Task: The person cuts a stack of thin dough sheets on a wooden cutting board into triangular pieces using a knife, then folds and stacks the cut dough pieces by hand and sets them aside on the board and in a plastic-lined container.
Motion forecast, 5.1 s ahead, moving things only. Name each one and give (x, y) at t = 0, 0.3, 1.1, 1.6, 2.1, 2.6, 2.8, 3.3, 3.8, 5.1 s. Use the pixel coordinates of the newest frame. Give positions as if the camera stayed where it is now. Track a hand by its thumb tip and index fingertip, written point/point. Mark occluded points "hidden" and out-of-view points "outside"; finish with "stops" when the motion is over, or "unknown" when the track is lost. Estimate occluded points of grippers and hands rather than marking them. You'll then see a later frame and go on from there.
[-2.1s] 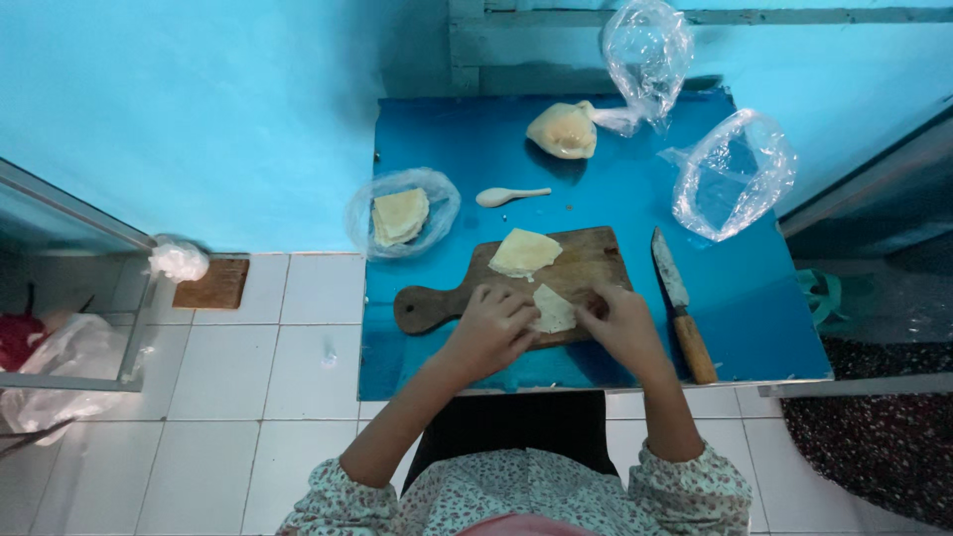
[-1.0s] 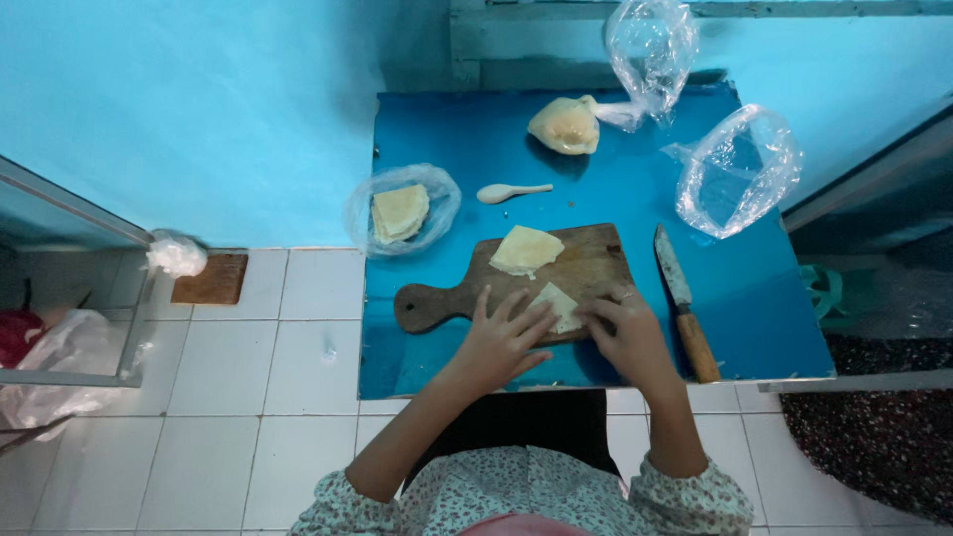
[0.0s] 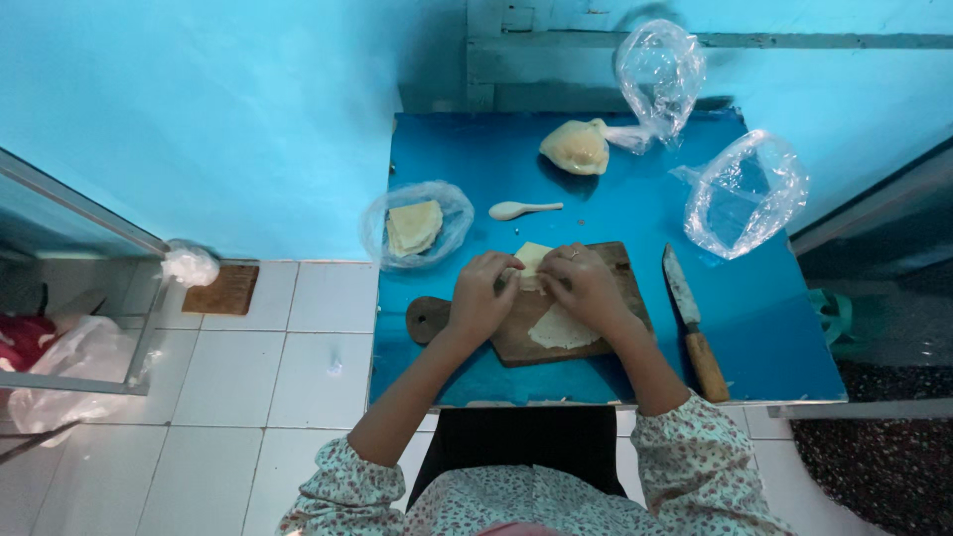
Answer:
stack of triangular dough sheets: (530, 262) (537, 264) (537, 264) (537, 264) (537, 264) (537, 264) (537, 264) (533, 259) (497, 291) (491, 306)
triangular dough sheet: hidden (537, 270) (554, 297) (563, 305) (563, 308) stops
left hand: (517, 277)/(518, 269) (507, 252)/(523, 269) (543, 295)/(534, 295) (543, 303)/(542, 288) (544, 313)/(542, 296) (544, 310)/(532, 304) (528, 280)/(508, 252) (520, 265)/(513, 240) (480, 300)/(484, 276) (546, 277)/(540, 271)
right hand: (545, 279)/(545, 273) (553, 257)/(555, 252) (576, 296)/(576, 299) (583, 299)/(584, 300) (584, 303)/(588, 302) (585, 302)/(594, 296) (594, 283)/(603, 280) (590, 281)/(598, 279) (588, 281)/(597, 280) (573, 264)/(556, 268)

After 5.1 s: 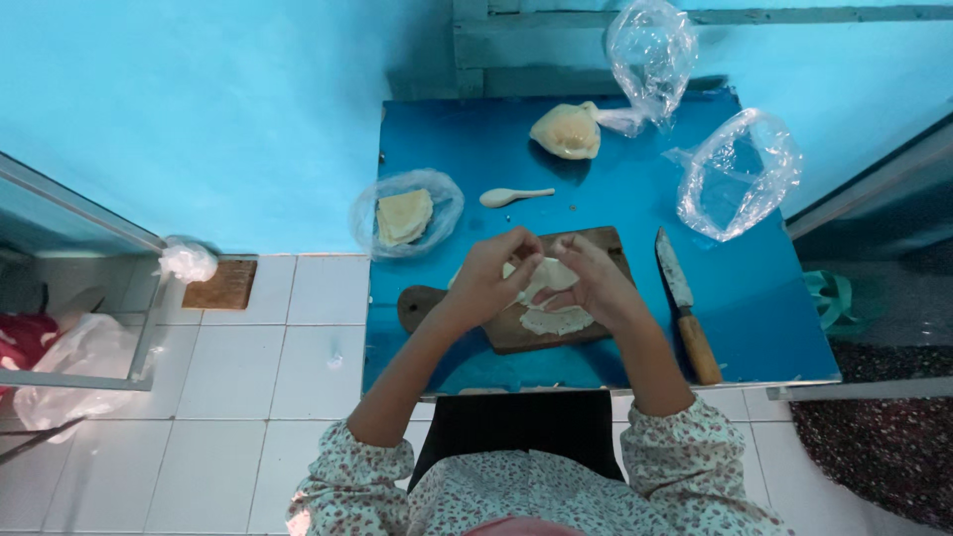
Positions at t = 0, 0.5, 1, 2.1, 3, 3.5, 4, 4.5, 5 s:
triangular dough sheet: hidden hidden hidden (507, 301) (536, 286) (539, 261) (554, 265) stops
left hand: (540, 261)/(534, 255) (544, 263)/(541, 263) (536, 268)/(528, 253) (496, 310)/(492, 305) (532, 264)/(530, 251) (519, 253)/(516, 237) (533, 285)/(524, 261) (530, 279)/(527, 266) (539, 278)/(540, 268)
right hand: (568, 248)/(551, 252) (561, 263)/(555, 227) (566, 259)/(565, 221) (594, 233)/(594, 222) (552, 273)/(548, 262) (564, 257)/(562, 258) (578, 269)/(591, 259) (580, 266)/(591, 261) (571, 272)/(577, 260)

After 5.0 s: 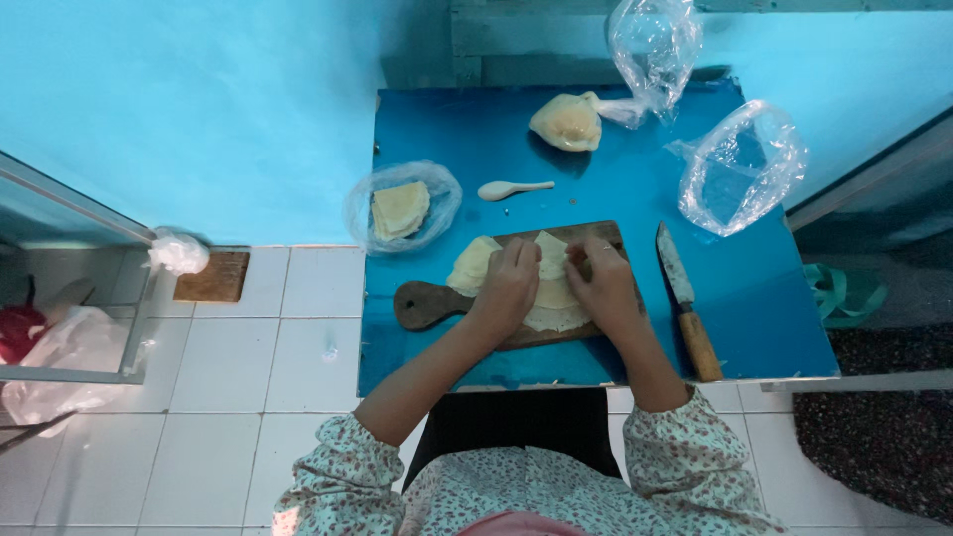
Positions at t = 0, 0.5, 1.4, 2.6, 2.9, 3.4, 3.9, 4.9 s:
tied plastic bag of yellow filling: (566, 122) (566, 122) (566, 122) (587, 253) (587, 295) (601, 313) (705, 370) (749, 325)
left hand: (536, 271)/(537, 261) (542, 283)/(557, 265) (529, 300)/(510, 229) (597, 266)/(596, 237) (592, 298)/(599, 262) (611, 313)/(594, 284) (658, 391)/(659, 311) (573, 311)/(560, 268)
right hand: (568, 264)/(575, 252) (564, 270)/(568, 254) (595, 246)/(606, 225) (623, 195)/(616, 186) (601, 289)/(605, 254) (587, 329)/(621, 265) (710, 342)/(717, 325) (702, 287)/(723, 275)

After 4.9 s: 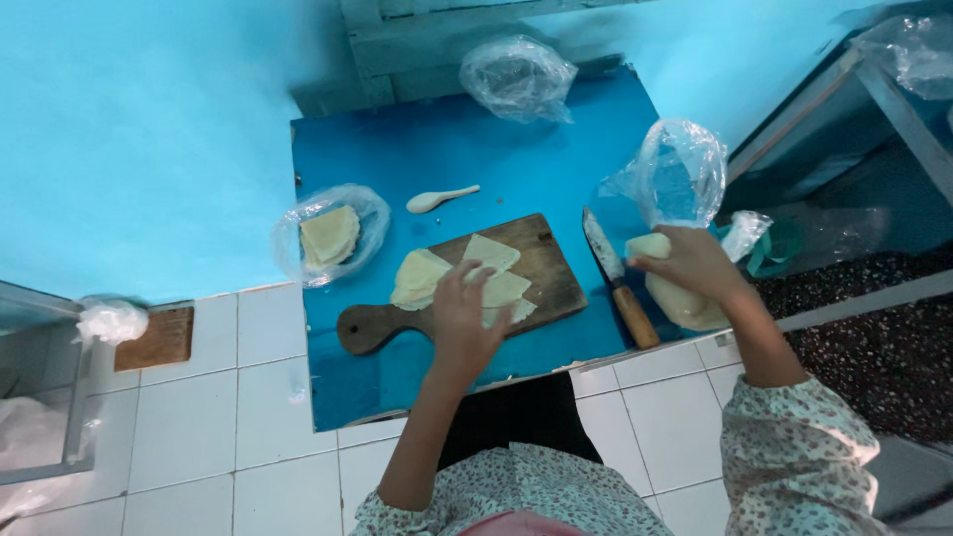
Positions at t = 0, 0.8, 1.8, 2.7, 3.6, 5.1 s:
knife with wooden handle: (616, 280) (616, 280) (586, 245) stops
left hand: (514, 305)/(492, 266) (520, 357)/(483, 273) (599, 337)/(606, 309) (602, 347)/(603, 308) stops
right hand: (630, 260)/(648, 245) (622, 257)/(632, 237) (639, 262)/(659, 258) (647, 262)/(650, 256) stops

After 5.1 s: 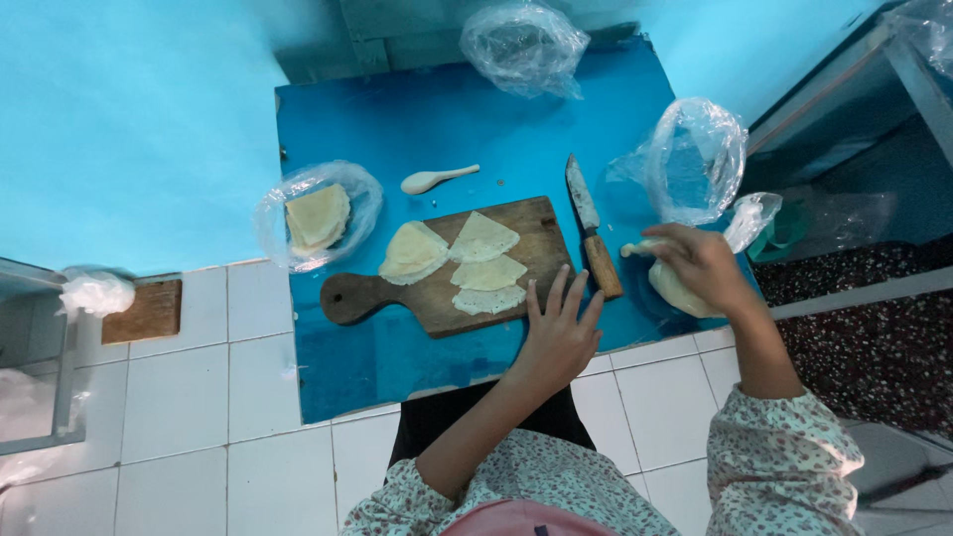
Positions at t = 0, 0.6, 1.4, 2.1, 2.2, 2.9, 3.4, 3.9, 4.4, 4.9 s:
tied plastic bag of yellow filling: (683, 283) (679, 284) (672, 284) (672, 285) (675, 289) (643, 195) (482, 139) stops
right hand: (654, 253)/(648, 232) (651, 259)/(649, 231) (646, 251)/(646, 242) (646, 261)/(649, 249) (651, 265)/(655, 244) (652, 137)/(660, 114) (471, 115)/(469, 75) (691, 234)/(658, 207) (661, 272)/(635, 253) (669, 277)/(640, 245)

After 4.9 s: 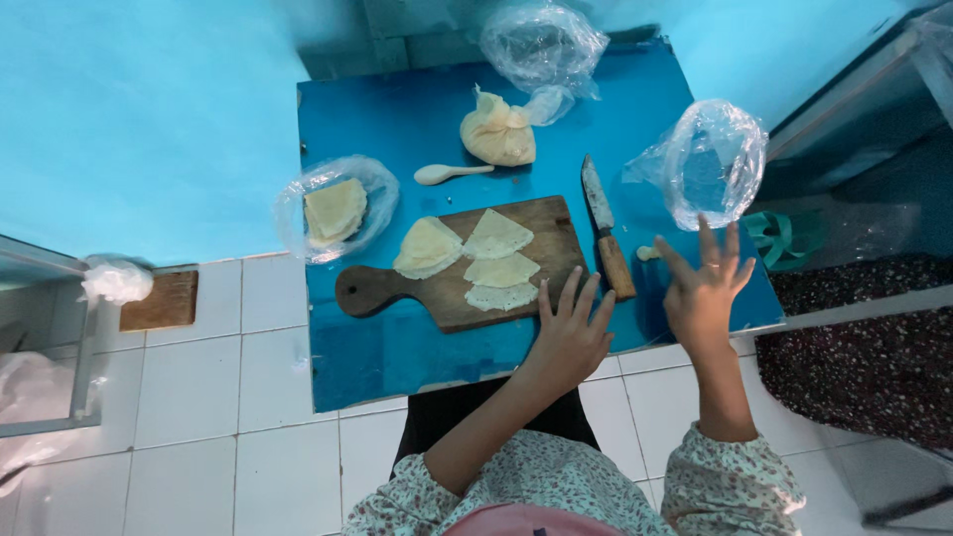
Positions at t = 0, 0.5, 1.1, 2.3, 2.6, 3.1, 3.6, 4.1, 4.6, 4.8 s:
left hand: (608, 338)/(609, 295) (609, 338)/(609, 296) (610, 337)/(610, 294) (507, 308)/(485, 272) (447, 303)/(383, 254) (452, 301)/(387, 249) stops
right hand: (682, 282)/(654, 249) (678, 290)/(651, 252) (667, 289)/(655, 257) (645, 293)/(606, 274) (630, 282)/(601, 266) (623, 280)/(601, 267) (651, 300)/(609, 289) (563, 325)/(598, 276) (563, 329)/(607, 283) (558, 328)/(586, 279)

